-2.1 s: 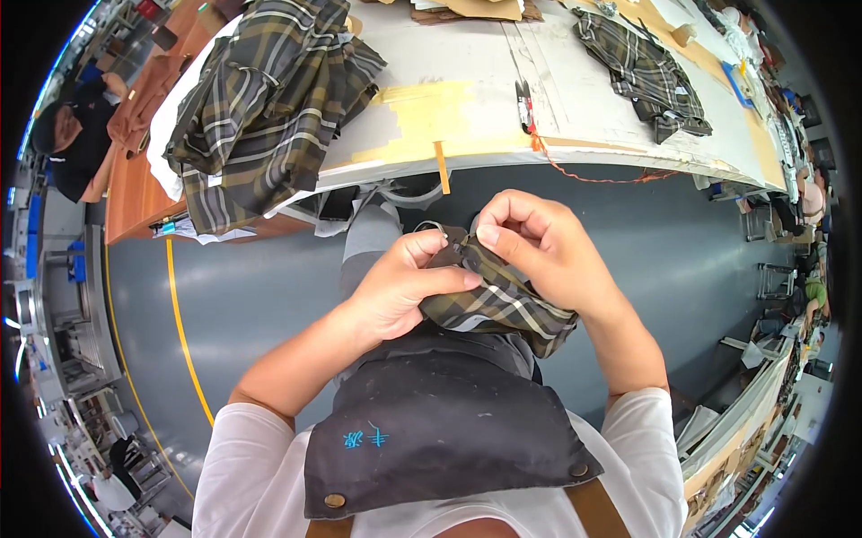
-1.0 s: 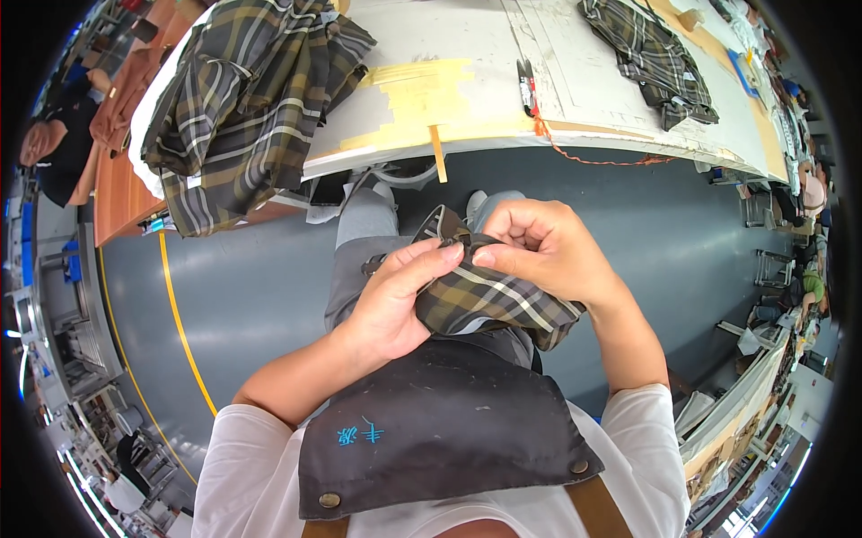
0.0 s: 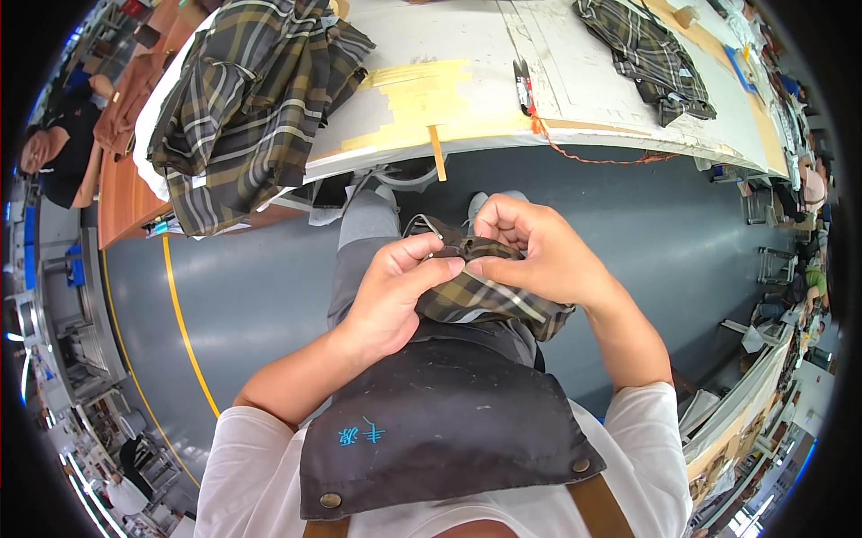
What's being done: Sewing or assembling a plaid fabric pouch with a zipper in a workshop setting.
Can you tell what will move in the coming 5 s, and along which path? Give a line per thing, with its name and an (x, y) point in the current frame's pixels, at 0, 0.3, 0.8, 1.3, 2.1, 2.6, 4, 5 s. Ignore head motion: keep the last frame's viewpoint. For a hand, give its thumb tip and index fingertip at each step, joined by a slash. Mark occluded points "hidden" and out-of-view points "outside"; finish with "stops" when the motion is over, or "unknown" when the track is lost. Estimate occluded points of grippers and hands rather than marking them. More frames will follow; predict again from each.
plaid zipper pouch: (488, 289) (480, 287) (487, 289) (508, 239) (521, 382) (519, 325) (451, 256) (449, 235)
left hand: (455, 259)/(461, 254) (444, 265)/(453, 246) (450, 312)/(458, 264) (471, 346)/(467, 335) (481, 347)/(509, 300) (468, 327)/(475, 316) (435, 228)/(461, 226) (429, 204)/(448, 204)
right hand: (473, 270)/(483, 243) (487, 277)/(492, 236) (511, 271)/(521, 257) (539, 143)/(545, 134) (537, 304)/(517, 304) (554, 292)/(542, 260) (470, 225)/(464, 218) (470, 200)/(468, 201)

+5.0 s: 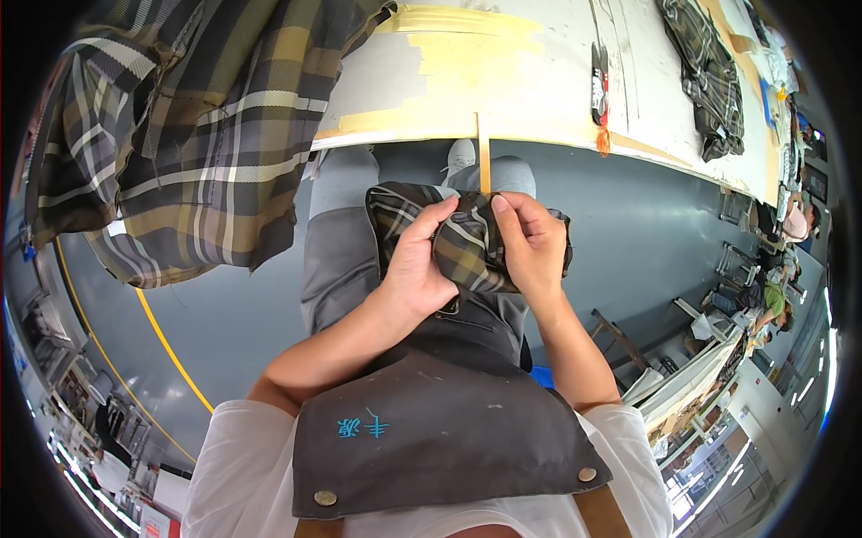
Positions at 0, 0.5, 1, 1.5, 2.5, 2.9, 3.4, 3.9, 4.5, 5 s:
plaid zipper pouch: (466, 242) (459, 224) (465, 219) (471, 229) (466, 226) (472, 231) (462, 230) stops
left hand: (445, 198)/(470, 202) (446, 169)/(464, 175) (461, 155)/(461, 139) (475, 155)/(486, 144) (468, 161)/(450, 148) (473, 180)/(466, 176) (462, 178)/(467, 177) (463, 180)/(466, 180) (464, 171)/(465, 168) (467, 170)/(472, 171)
right hand: (497, 202)/(492, 199) (482, 212)/(491, 205) (495, 207)/(502, 206) (501, 239)/(509, 230) (485, 180)/(493, 167) (481, 185)/(492, 172) (484, 182)/(494, 173) (480, 180)/(485, 175) stops

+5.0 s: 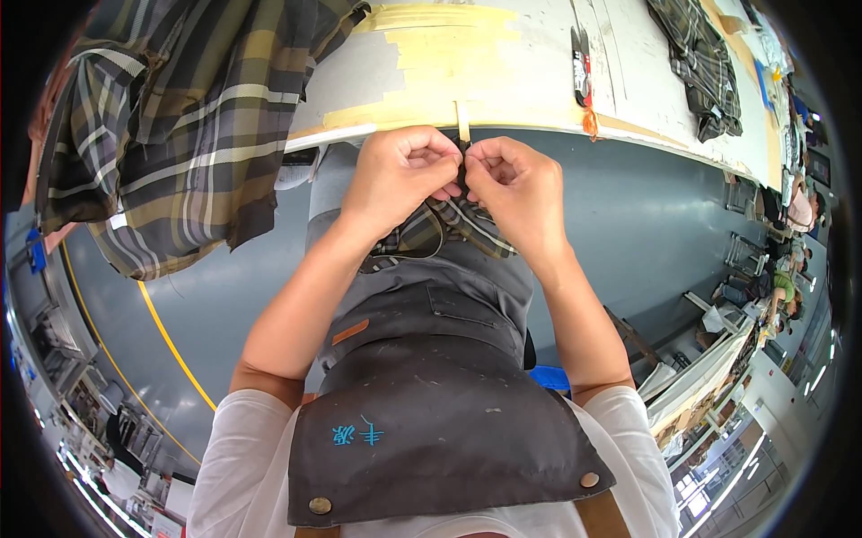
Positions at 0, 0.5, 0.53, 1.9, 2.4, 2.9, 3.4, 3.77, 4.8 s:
right hand: (470, 164)/(471, 162) (469, 165)/(470, 163) (469, 165)/(470, 163) (472, 219)/(482, 214) (469, 180)/(476, 186) (473, 181)/(475, 179) (471, 177)/(481, 163) (473, 164)/(481, 162) (478, 199)/(494, 199)

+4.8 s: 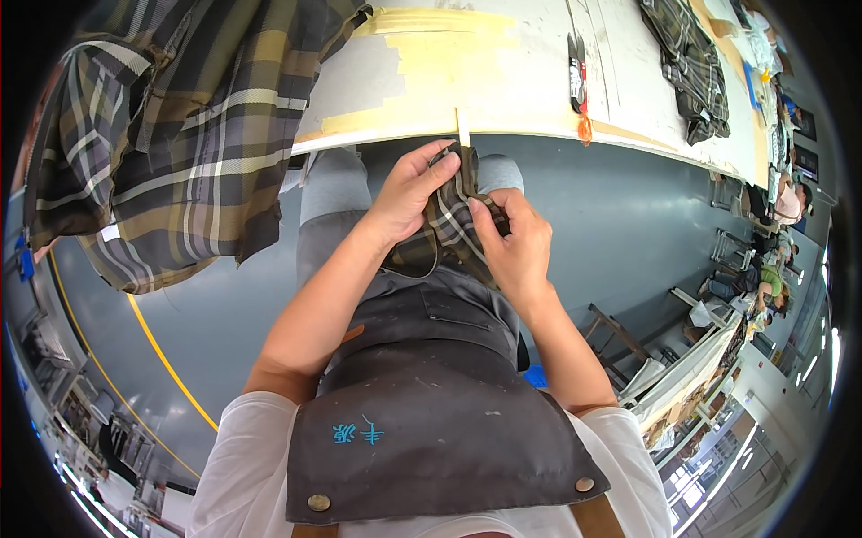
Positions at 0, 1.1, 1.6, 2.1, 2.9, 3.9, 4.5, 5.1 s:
plaid zipper pouch: (453, 222) (463, 229) (464, 231) (464, 226) (465, 225) (462, 218) (458, 216) (443, 242)
left hand: (449, 154)/(463, 154) (448, 136)/(464, 147) (450, 138)/(468, 137) (451, 139)/(467, 134) (448, 141)/(463, 132) (447, 136)/(461, 125) (447, 134)/(458, 123) (444, 223)/(455, 219)
right hand: (474, 204)/(489, 203) (477, 163)/(478, 161) (466, 154)/(476, 151) (475, 141)/(481, 149) (453, 158)/(475, 145) (471, 137)/(487, 141) (459, 124)/(481, 132) (467, 255)/(495, 224)

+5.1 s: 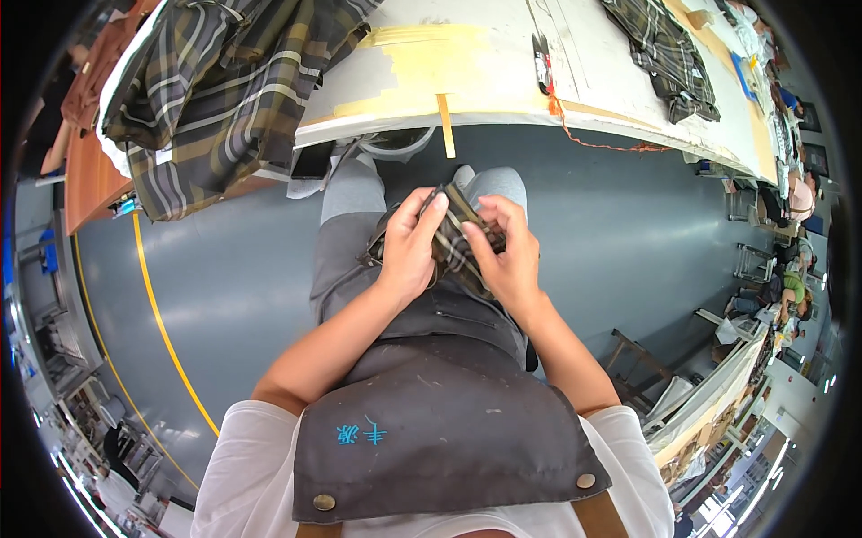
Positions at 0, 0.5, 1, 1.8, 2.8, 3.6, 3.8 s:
plaid zipper pouch: (451, 245) (451, 269) (505, 152) (238, 19) stops
plaid zipper pouch: (665, 54) (665, 54) (665, 54) (665, 54) (739, 116) (477, 221) (485, 250)
left hand: (438, 198)/(449, 196) (429, 294)/(437, 288) (468, 108)/(446, 52) outside (581, 114)/(560, 0) (443, 217)/(427, 215) (450, 218)/(442, 195)
right hand: (461, 230)/(484, 198) (485, 298)/(484, 298) (766, 160)/(782, 129) (609, 86)/(611, 71) unknown

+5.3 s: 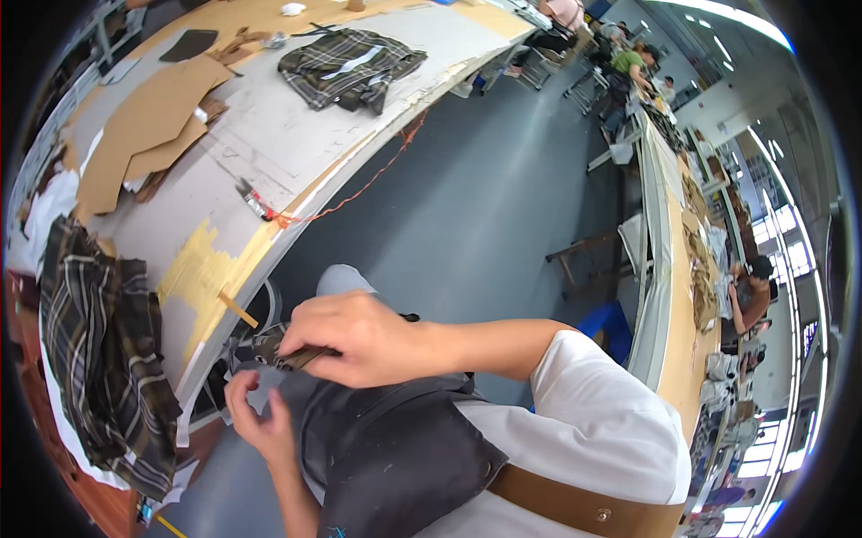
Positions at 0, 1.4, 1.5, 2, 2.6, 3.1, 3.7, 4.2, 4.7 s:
plaid zipper pouch: (276, 350) (280, 401) (277, 394) (271, 357) (267, 353) (264, 354) (261, 353) (261, 346) (263, 342)
left hand: (267, 389)/(252, 372) (304, 389)/(308, 369) (302, 378)/(307, 360) (277, 337)/(287, 326) (273, 332)/(287, 322) (267, 333)/(282, 324) (260, 327)/(272, 323) (254, 318)/(270, 311) (264, 316)/(265, 304)
right hand: (305, 358)/(295, 346) (328, 378)/(316, 365) (316, 370)/(306, 357) (291, 326)/(291, 324) (286, 318)/(287, 316) (283, 318)/(285, 318) (283, 314)/(285, 315) (268, 302)/(271, 297) (288, 328)/(302, 320)

